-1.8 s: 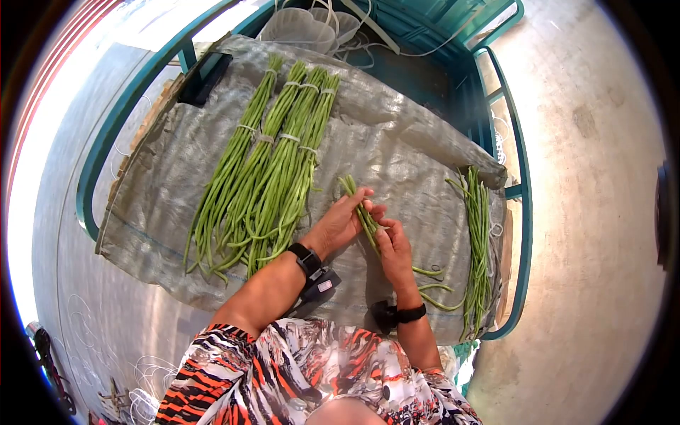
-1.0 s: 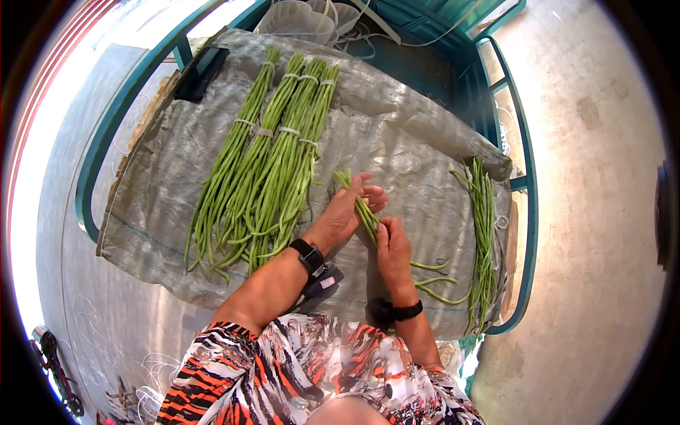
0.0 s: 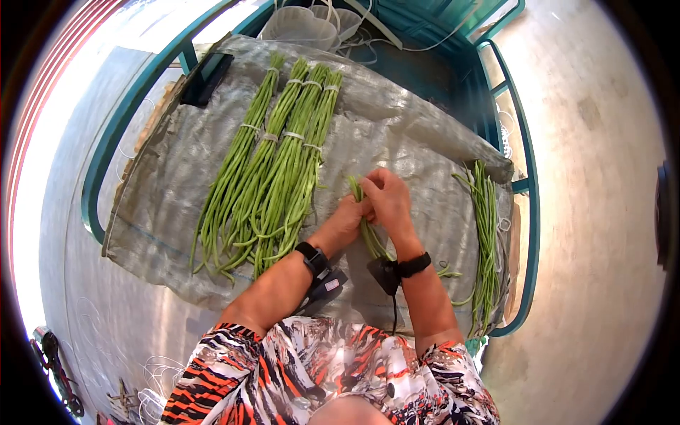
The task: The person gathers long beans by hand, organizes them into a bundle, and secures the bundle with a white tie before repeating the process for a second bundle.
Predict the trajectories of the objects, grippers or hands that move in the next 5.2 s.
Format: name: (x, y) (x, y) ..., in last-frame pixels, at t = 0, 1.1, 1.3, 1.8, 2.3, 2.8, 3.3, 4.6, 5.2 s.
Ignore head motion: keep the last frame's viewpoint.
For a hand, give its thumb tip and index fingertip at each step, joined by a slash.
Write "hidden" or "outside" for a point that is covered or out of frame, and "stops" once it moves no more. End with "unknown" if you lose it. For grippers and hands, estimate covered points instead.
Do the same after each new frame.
bunch of long beans: (374, 244) (390, 261) (390, 260) (385, 258) (380, 251) (387, 257) (382, 251) (389, 259) (387, 259)
single long bean: hidden hidden hidden (451, 207) (411, 221) (410, 224) (400, 227) hidden hidden
left hand: (376, 189)/(379, 199) (362, 182)/(371, 199) (363, 182)/(371, 197) (368, 186)/(383, 192) (368, 188)/(381, 192) (370, 187)/(378, 196) (371, 184)/(379, 182) (371, 188)/(379, 193) (373, 189)/(384, 189)
right hand: (365, 180)/(368, 182) (477, 218)/(490, 212) (478, 217)/(489, 211) (449, 212)/(453, 212) (387, 240)/(391, 236) (409, 229)/(418, 226) (401, 236)/(404, 228) (468, 236)/(474, 238) (437, 228)/(439, 224)

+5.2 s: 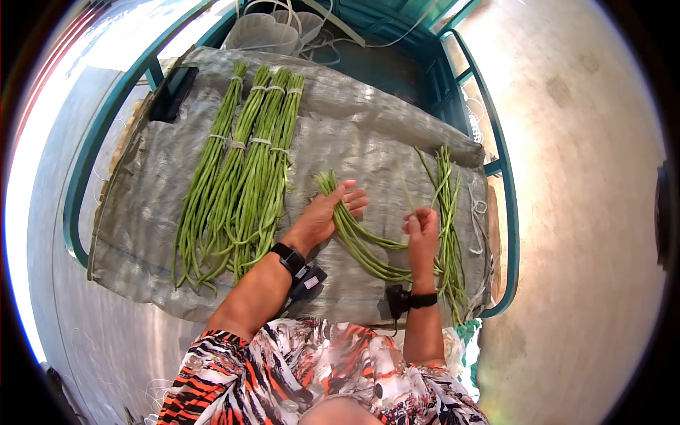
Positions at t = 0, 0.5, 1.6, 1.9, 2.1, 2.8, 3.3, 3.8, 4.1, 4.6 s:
single long bean: (412, 212) (374, 235) hidden hidden hidden hidden hidden hidden hidden hidden
single long bean: hidden hidden (423, 209) (372, 234) (374, 241) hidden hidden hidden hidden hidden
single long bean: hidden hidden hidden hidden hidden hidden hidden (453, 226) (377, 242) hidden
left hand: (342, 185)/(354, 184) (338, 184)/(351, 180) (341, 184)/(352, 191) (343, 186)/(353, 184) (342, 184)/(353, 183) (336, 183)/(344, 189) (338, 182)/(340, 192) (340, 187)/(349, 190) (343, 188)/(351, 185) (340, 186)/(347, 181)
right hand: (411, 216)/(412, 212) (384, 248)/(386, 241) (419, 222)/(423, 215) (384, 251)/(381, 241) (384, 261)/(384, 250) (391, 263)/(390, 255) (450, 259)/(453, 261) (451, 229)/(454, 225) (390, 256)/(390, 246) (387, 267)/(389, 259)

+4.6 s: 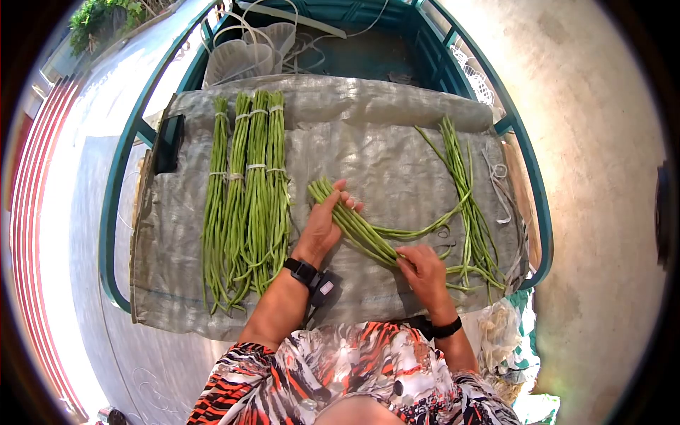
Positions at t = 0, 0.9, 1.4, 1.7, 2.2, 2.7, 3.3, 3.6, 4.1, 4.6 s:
bunch of long beans: (375, 244) (381, 252) (375, 250) (379, 254) (382, 252) (386, 249) (369, 244) (366, 247) (359, 247) (355, 245)
single long bean: hidden (413, 205) (396, 218) (365, 236) hidden hidden hidden hidden hidden hidden
single long bean: hidden hidden hidden hidden hidden hidden hidden hidden (453, 180) (436, 177)
left hand: (337, 190)/(345, 183) (339, 189)/(349, 187) (340, 190)/(350, 192) (341, 191)/(351, 193) (335, 187)/(340, 197) (337, 191)/(347, 203) (299, 172)/(304, 181) (308, 177)/(314, 180) (309, 177)/(316, 185) (310, 178)/(323, 178)
right hand: (402, 260)/(401, 252) (416, 227)/(414, 224) (402, 265)/(403, 261) (394, 292)/(394, 283) (404, 264)/(415, 239) (405, 264)/(403, 248) (463, 285)/(465, 275) (457, 252)/(463, 238) (459, 190)/(463, 185) (437, 185)/(441, 184)

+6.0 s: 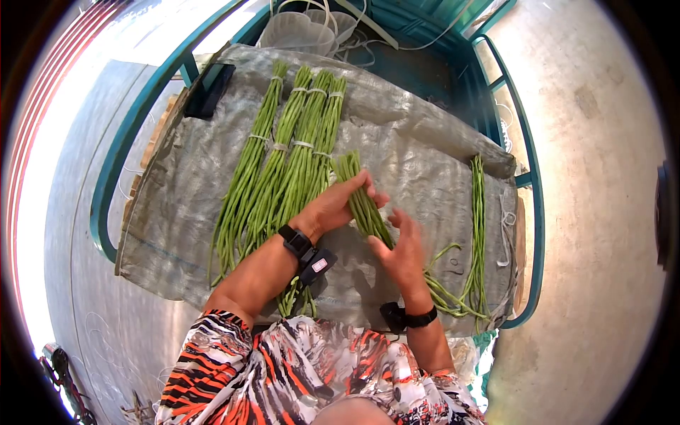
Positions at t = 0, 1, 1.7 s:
bunch of long beans: (380, 232) (390, 244) (403, 258)
right hand: (382, 235)/(396, 211) (440, 292)/(459, 265) (364, 220)/(375, 194)

